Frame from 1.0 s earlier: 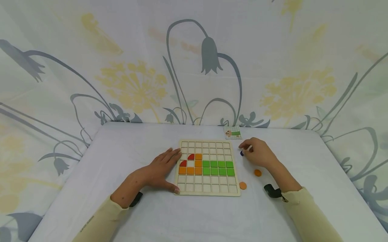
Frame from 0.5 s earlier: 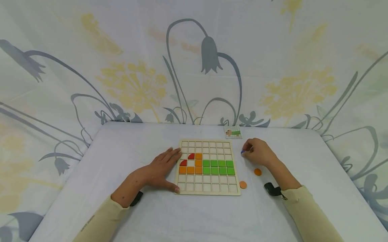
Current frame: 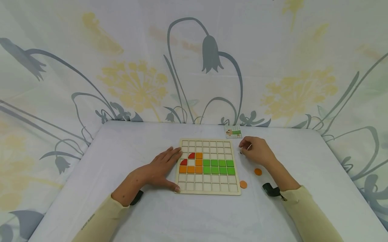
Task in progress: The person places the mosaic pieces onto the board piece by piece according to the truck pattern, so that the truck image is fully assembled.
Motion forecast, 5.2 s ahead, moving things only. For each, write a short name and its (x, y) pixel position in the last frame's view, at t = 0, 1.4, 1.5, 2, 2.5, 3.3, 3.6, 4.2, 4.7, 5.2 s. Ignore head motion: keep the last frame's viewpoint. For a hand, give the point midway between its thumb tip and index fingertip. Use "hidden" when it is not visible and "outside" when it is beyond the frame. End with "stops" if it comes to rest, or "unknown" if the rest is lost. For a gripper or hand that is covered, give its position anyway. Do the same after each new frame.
blue semicircle mosaic piece: (242, 149) (191, 161) stops
orange round mosaic piece: (258, 172) (258, 172) (258, 172) (258, 172) (258, 172) (258, 172) (258, 172) (255, 170) (239, 173) (226, 176)
right hand: (242, 149) (195, 158) (194, 159) (192, 161) (192, 161) (245, 159) (254, 167) (256, 170) (241, 172) (229, 175)

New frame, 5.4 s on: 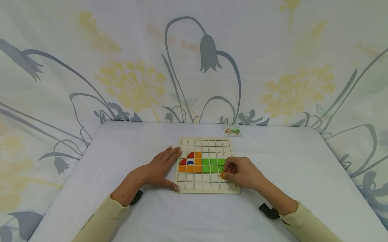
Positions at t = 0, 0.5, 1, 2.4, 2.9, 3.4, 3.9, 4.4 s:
orange round mosaic piece: hidden hidden hidden (242, 183) (223, 177) (206, 175) (193, 174) (190, 177)
right hand: (226, 174) (226, 176) (231, 175) (243, 182) (226, 177) (207, 174) (193, 173) (190, 175)

